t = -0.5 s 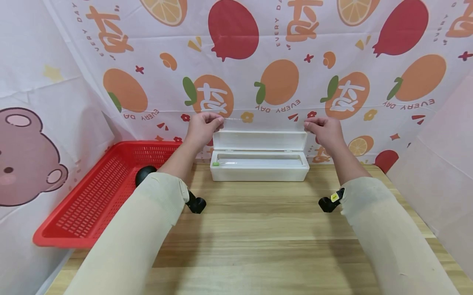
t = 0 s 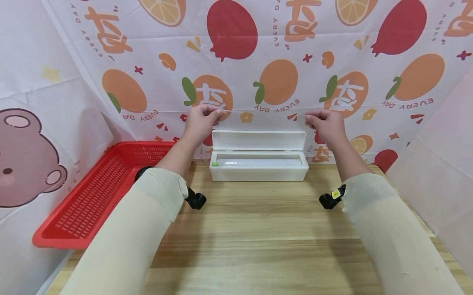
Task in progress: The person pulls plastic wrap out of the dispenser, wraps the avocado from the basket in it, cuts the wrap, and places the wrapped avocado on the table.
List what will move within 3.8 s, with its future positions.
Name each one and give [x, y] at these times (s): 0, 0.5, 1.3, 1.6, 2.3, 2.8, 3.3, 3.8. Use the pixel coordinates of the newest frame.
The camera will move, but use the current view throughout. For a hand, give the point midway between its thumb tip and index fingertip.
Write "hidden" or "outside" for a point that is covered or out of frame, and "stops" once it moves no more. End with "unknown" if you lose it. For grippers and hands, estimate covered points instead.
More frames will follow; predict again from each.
clear plastic wrap: [263, 138] [264, 134] [263, 125] [263, 122] [264, 114] [265, 108] [265, 104] [267, 108]
left hand: [210, 111] [209, 102] [205, 84] [205, 78] [203, 61] [201, 49] [199, 42] [201, 49]
right hand: [295, 114] [297, 107] [300, 88] [302, 81] [309, 64] [312, 54] [315, 47] [327, 58]

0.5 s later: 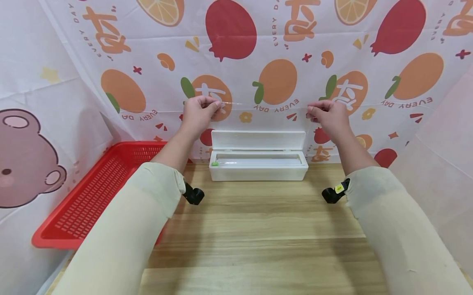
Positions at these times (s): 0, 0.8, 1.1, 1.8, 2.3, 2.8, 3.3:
clear plastic wrap: [263, 134] [262, 125] [262, 122] [264, 114] [264, 108] [264, 104] [267, 108]
left hand: [208, 102] [204, 84] [204, 78] [202, 61] [200, 49] [198, 42] [200, 49]
right hand: [297, 107] [299, 88] [301, 81] [308, 64] [312, 53] [314, 47] [326, 58]

